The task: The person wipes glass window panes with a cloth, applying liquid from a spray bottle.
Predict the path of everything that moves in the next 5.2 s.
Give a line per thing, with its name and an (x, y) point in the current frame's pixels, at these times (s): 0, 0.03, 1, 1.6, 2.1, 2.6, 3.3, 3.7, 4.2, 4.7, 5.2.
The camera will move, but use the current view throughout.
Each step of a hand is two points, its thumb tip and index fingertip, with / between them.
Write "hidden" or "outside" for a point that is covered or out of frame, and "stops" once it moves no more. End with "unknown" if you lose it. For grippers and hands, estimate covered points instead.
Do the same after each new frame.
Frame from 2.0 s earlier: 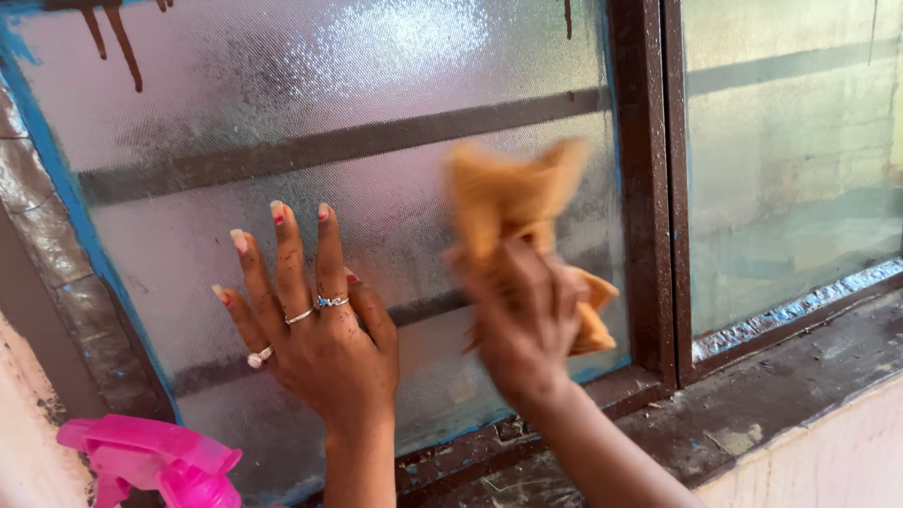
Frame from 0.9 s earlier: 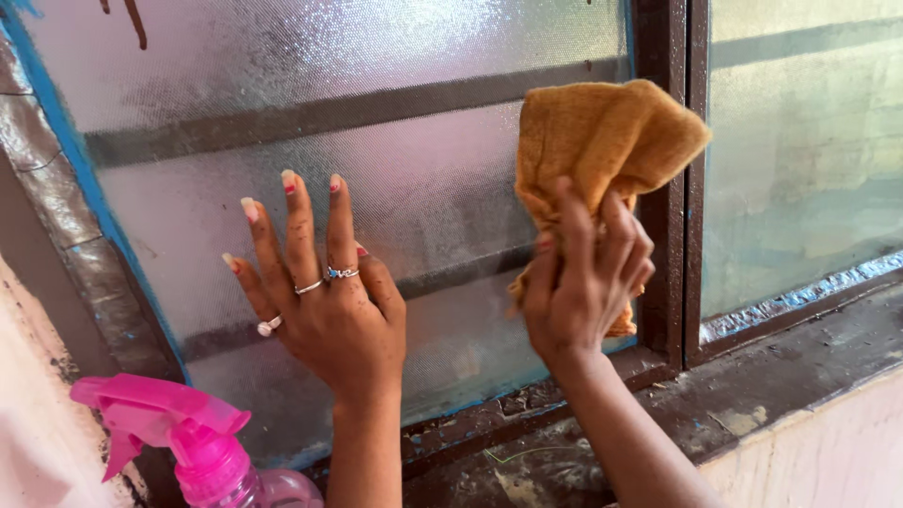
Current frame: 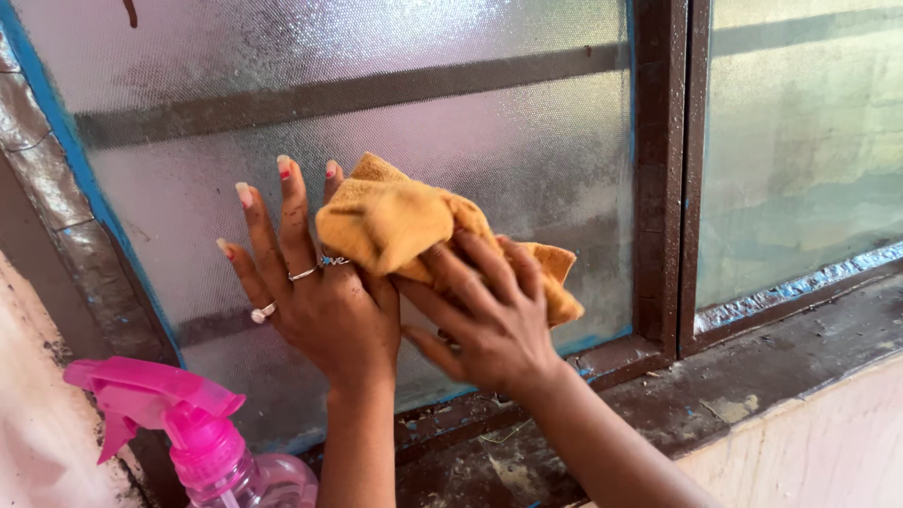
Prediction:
orange cleaning cloth: (437, 240) (445, 233) (483, 226) (520, 212) (415, 213) (359, 151) (438, 262) (477, 230) (496, 271) (527, 251) (502, 142)
left hand: (369, 221)/(336, 169) (363, 227)/(337, 171) (323, 258)/(291, 172) (313, 253)/(285, 174) (320, 266)/(276, 187) (314, 279)/(266, 200) (295, 273)/(258, 192) (341, 235)/(309, 173) (347, 240)/(317, 179) (354, 243)/(324, 179) (356, 235)/(323, 164)
right hand: (414, 326)/(407, 278) (429, 306)/(425, 261) (469, 269)/(441, 238) (499, 252)/(493, 209) (415, 281)/(374, 246) (379, 229)/(325, 187) (446, 320)/(402, 314) (473, 290)/(454, 271) (495, 324)/(464, 312) (531, 298)/(496, 283) (498, 189)/(464, 154)

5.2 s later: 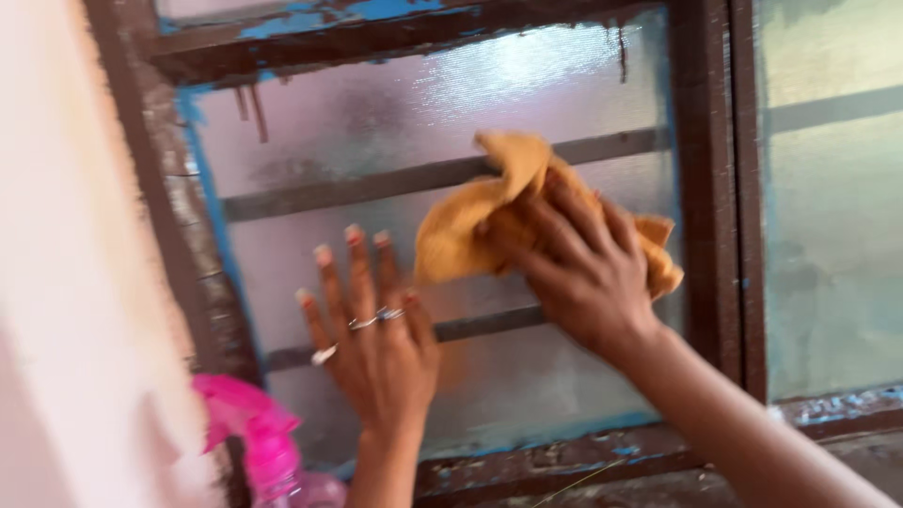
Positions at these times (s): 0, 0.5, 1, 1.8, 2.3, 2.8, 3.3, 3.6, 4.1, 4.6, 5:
orange cleaning cloth: (533, 219) (592, 245) (587, 153) outside outside outside outside outside outside outside outside
left hand: (399, 295)/(375, 239) (432, 299)/(402, 238) (442, 166)/(421, 71) outside outside outside outside outside outside outside outside
right hand: (532, 259)/(496, 230) (563, 274)/(547, 245) (556, 187)/(545, 151) outside outside outside outside outside outside outside outside

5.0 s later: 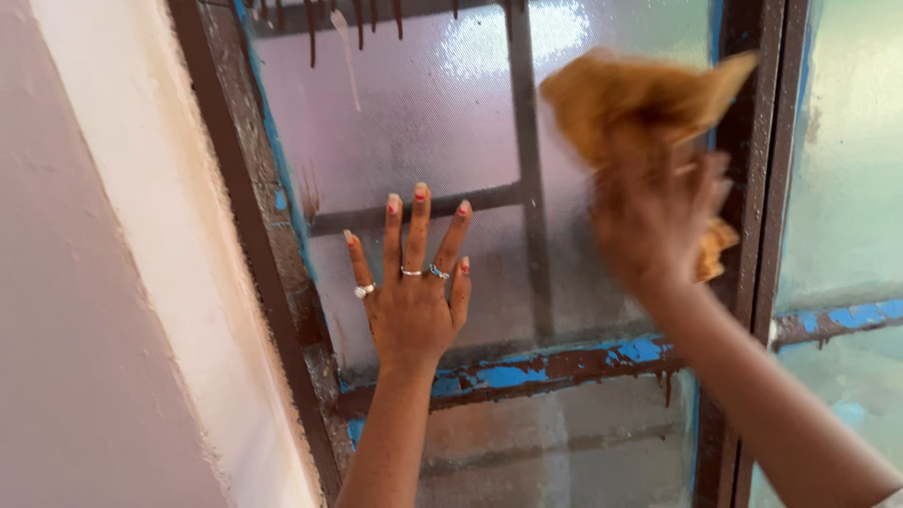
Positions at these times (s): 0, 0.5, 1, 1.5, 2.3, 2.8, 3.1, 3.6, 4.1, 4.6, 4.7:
orange cleaning cloth: (649, 134) (638, 104) (650, 92) (632, 94) (475, 188) (364, 182) (425, 198) (351, 178) (369, 181) (393, 164) (475, 203)
left hand: (459, 255)/(465, 206) (458, 256)/(463, 208) (458, 256)/(462, 209) (457, 255)/(460, 208) (555, 201)/(457, 173) (439, 211)/(375, 175) (439, 245)/(420, 191) (409, 230)/(379, 182) (405, 218)/(378, 171) (428, 210)/(410, 168) (474, 244)/(481, 200)
right hand: (609, 178)/(614, 122) (615, 154)/(594, 99) (616, 135)/(616, 86) (603, 126)/(614, 65) (601, 200)/(598, 139) stops

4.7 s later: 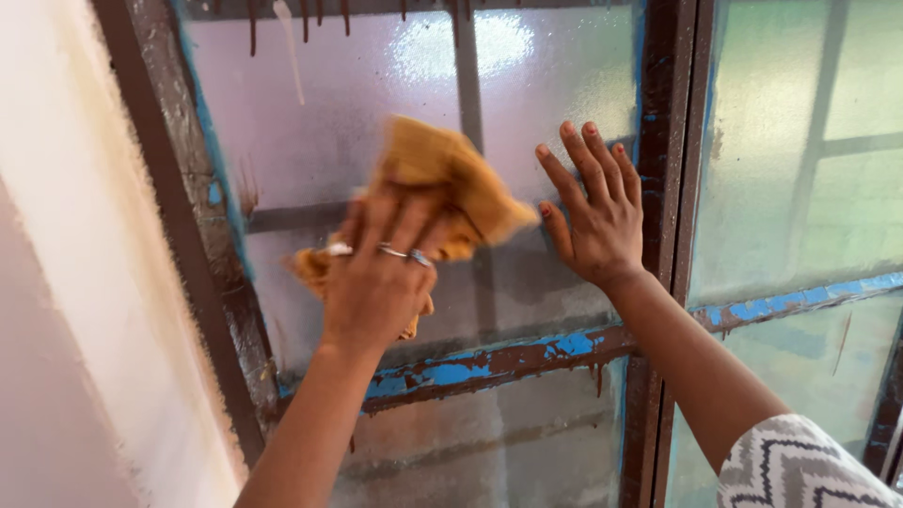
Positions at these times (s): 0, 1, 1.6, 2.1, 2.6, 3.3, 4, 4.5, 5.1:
orange cleaning cloth: (423, 205) (449, 177) (416, 131) (374, 129) (351, 134) (417, 223) (332, 146) (324, 148) (423, 216)
left hand: (421, 245)/(429, 202) (437, 211)/(459, 171) (396, 179)/(434, 139) (372, 201)/(394, 149) (360, 232)/(383, 164) (395, 245)/(437, 224) (355, 202)/(343, 155) (346, 187)/(342, 152) (422, 245)/(432, 226)

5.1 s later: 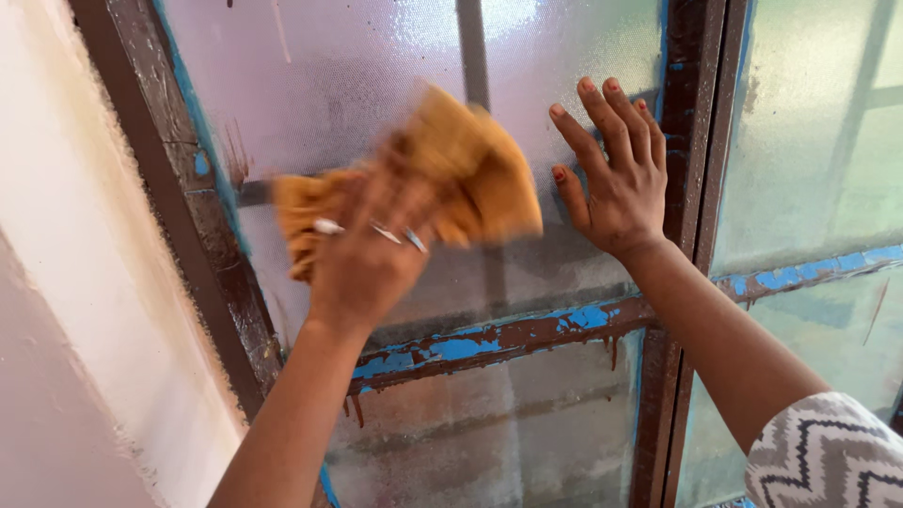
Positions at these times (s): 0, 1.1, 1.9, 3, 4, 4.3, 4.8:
orange cleaning cloth: (423, 183) (417, 203) (450, 263) (370, 219) (382, 147) (429, 165) (437, 131)
left hand: (424, 216)/(434, 194) (416, 243)/(437, 219) (435, 275)/(459, 247) (388, 276)/(397, 246) (419, 202)/(406, 162) (425, 224)/(418, 182) (446, 198)/(445, 153)
right hand: (558, 164)/(556, 112) (561, 164)/(559, 113) (561, 163)/(559, 112) (563, 163)/(562, 114) (567, 165)/(569, 114) (568, 165)/(570, 114) (574, 164)/(575, 116)

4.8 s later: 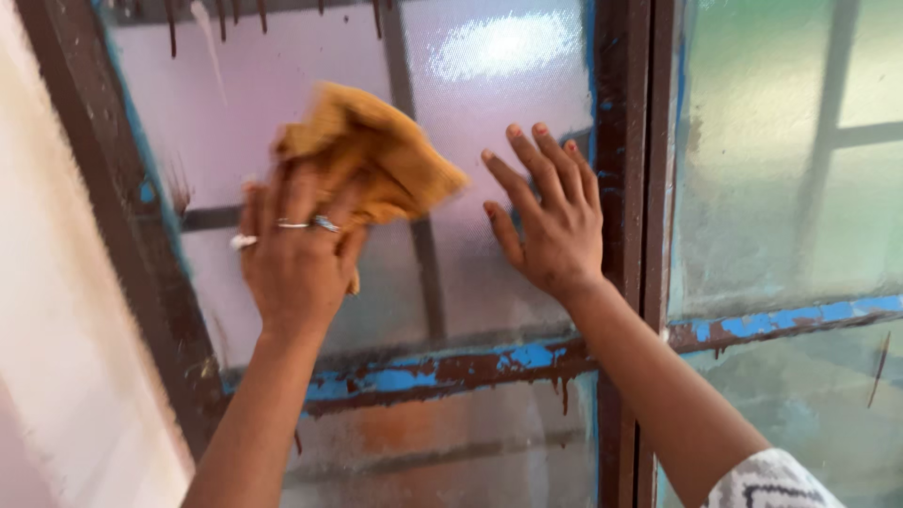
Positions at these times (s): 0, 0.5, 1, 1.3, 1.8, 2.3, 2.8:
orange cleaning cloth: (356, 167) (331, 147) (323, 132) (414, 239) (381, 255) (414, 416) outside
left hand: (369, 230)/(362, 187) (373, 206)/(356, 174) (371, 195)/(349, 155) (416, 280)/(421, 243) (394, 298)/(387, 268) (412, 456)/(421, 418) outside
right hand: (493, 200)/(487, 155) (492, 209)/(485, 161) (501, 205)/(491, 161) (498, 205)/(491, 160) (492, 220)/(484, 169) (468, 461)/(460, 394) outside

